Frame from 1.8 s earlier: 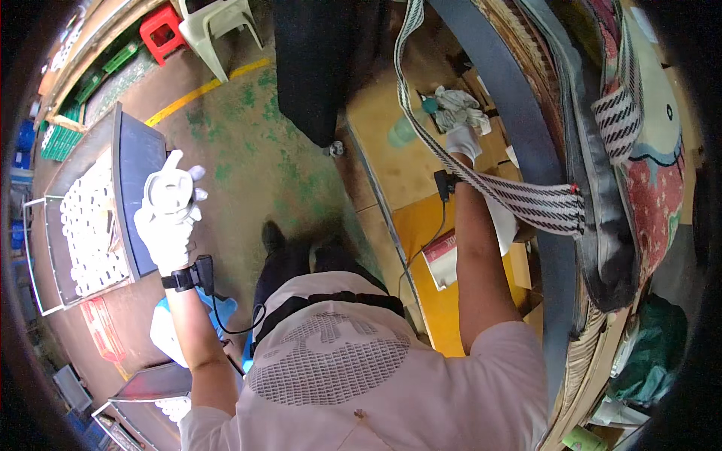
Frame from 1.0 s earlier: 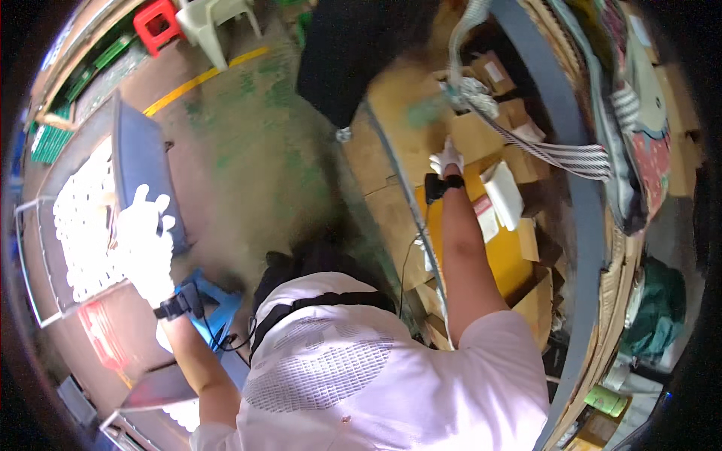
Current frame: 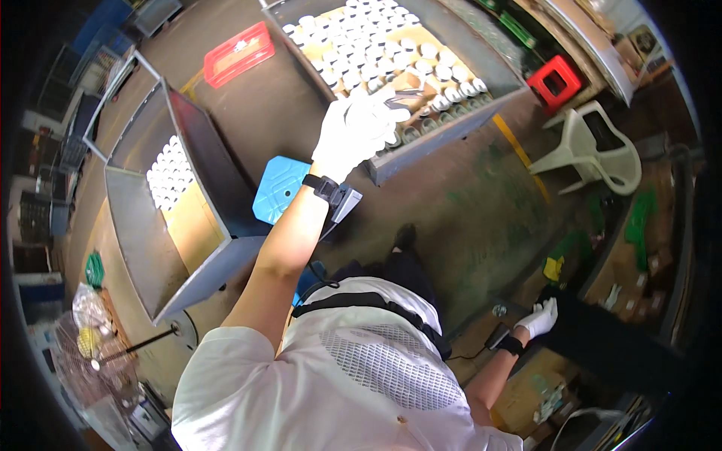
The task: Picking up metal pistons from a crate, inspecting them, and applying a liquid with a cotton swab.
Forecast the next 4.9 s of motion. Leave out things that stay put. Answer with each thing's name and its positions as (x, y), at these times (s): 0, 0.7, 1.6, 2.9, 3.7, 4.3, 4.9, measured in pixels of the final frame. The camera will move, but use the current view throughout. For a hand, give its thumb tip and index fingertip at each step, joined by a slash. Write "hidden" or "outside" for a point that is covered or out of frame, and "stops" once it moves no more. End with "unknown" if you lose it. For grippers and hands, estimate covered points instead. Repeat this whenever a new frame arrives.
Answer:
silver metal piston: (368, 115) (336, 49) (365, 29) (382, 35) (368, 20) (334, 24) (331, 31)
small open cardboard box: (408, 94) (408, 94) (393, 84) (404, 72) (398, 66) (398, 69) (406, 74)
left hand: (388, 119)/(388, 101) (328, 41)/(340, 38) (375, 40)/(378, 28) (386, 49)/(399, 43) (374, 26)/(383, 20) (349, 23)/(359, 20) (339, 33)/(346, 27)
right hand: (551, 301)/(553, 296) (375, 83)/(365, 71) (365, 79)/(364, 75) (426, 96)/(423, 90) (391, 62)/(392, 56) (375, 58)/(377, 51) (358, 46)/(359, 42)

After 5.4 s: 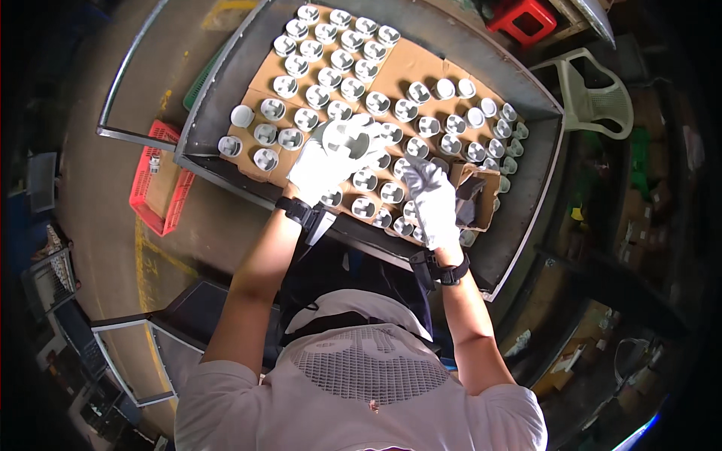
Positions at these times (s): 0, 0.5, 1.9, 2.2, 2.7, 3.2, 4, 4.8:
silver metal piston: (344, 139) (309, 159) (394, 149) (422, 154) (439, 171) (413, 74) (389, 80) (387, 83)
left hand: (354, 160)/(378, 146) (331, 174)/(332, 151) (323, 186)/(324, 172) (329, 186)/(327, 181) (335, 191)/(334, 188) (340, 195)/(335, 198) (338, 199)/(335, 195) (336, 200)/(331, 196)
right hand: (407, 171)/(409, 165) (358, 166)/(356, 158) (393, 167)/(395, 150) (399, 156)/(405, 131) (416, 176)/(425, 147) (421, 85)/(415, 84) (402, 80)/(405, 82) (370, 133)/(371, 130)

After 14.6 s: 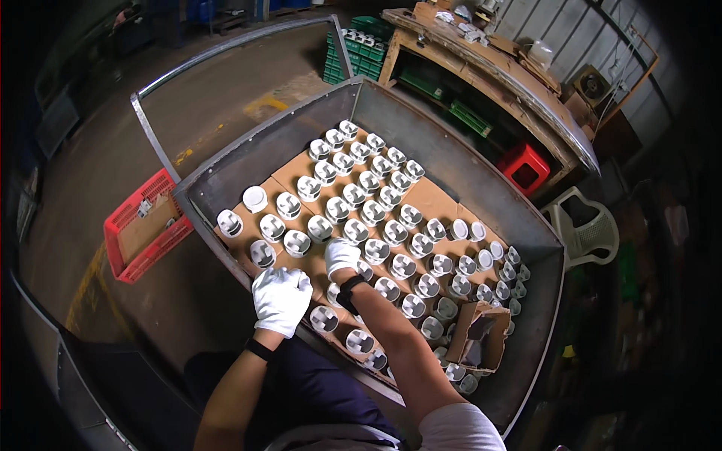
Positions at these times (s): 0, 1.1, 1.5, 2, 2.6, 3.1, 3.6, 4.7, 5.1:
silver metal piston: (337, 250) (360, 284) (369, 293) (371, 294) (354, 300) (350, 310) (349, 310) (330, 307) (323, 315)
left hand: (302, 278)/(296, 283) (339, 284)/(336, 253) (354, 300)/(356, 275) (357, 305)/(350, 271) (342, 287)/(344, 262) (344, 279)/(346, 261) (349, 293)/(339, 257) (345, 298)/(336, 266) (330, 292)/(321, 263)
right hand: (330, 250)/(335, 249) (363, 288)/(357, 267) (374, 286)/(365, 269) (375, 279)/(366, 269) (364, 296)/(356, 279) (367, 297)/(357, 289) (369, 296)/(361, 288) (385, 273)/(376, 265) (385, 275)/(375, 267)

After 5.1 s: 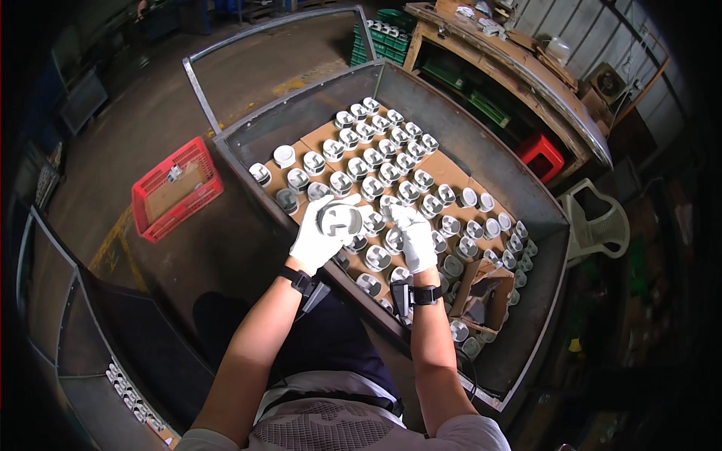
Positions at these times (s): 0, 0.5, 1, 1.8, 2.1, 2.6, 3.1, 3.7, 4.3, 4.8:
silver metal piston: (372, 187) (372, 187) (372, 187) (372, 187) (372, 187) (372, 187) (362, 193) (378, 198) (375, 221) (377, 217)
left hand: (348, 224)/(342, 200) (330, 207)/(348, 200) (358, 230)/(345, 200) (310, 192)/(304, 179) (316, 194)/(313, 185) (316, 198)/(314, 189) (308, 203)/(306, 199) (331, 197)/(337, 188) (360, 237)/(359, 203) (370, 240)/(357, 196)
right hand: (398, 215)/(390, 209) (388, 218)/(382, 215) (364, 218)/(369, 215) (350, 225)/(351, 223) (353, 224)/(356, 223) (362, 208)/(365, 210) (361, 198)/(360, 197) (392, 211)/(386, 202) (389, 224)/(383, 210) (388, 224)/(380, 214)

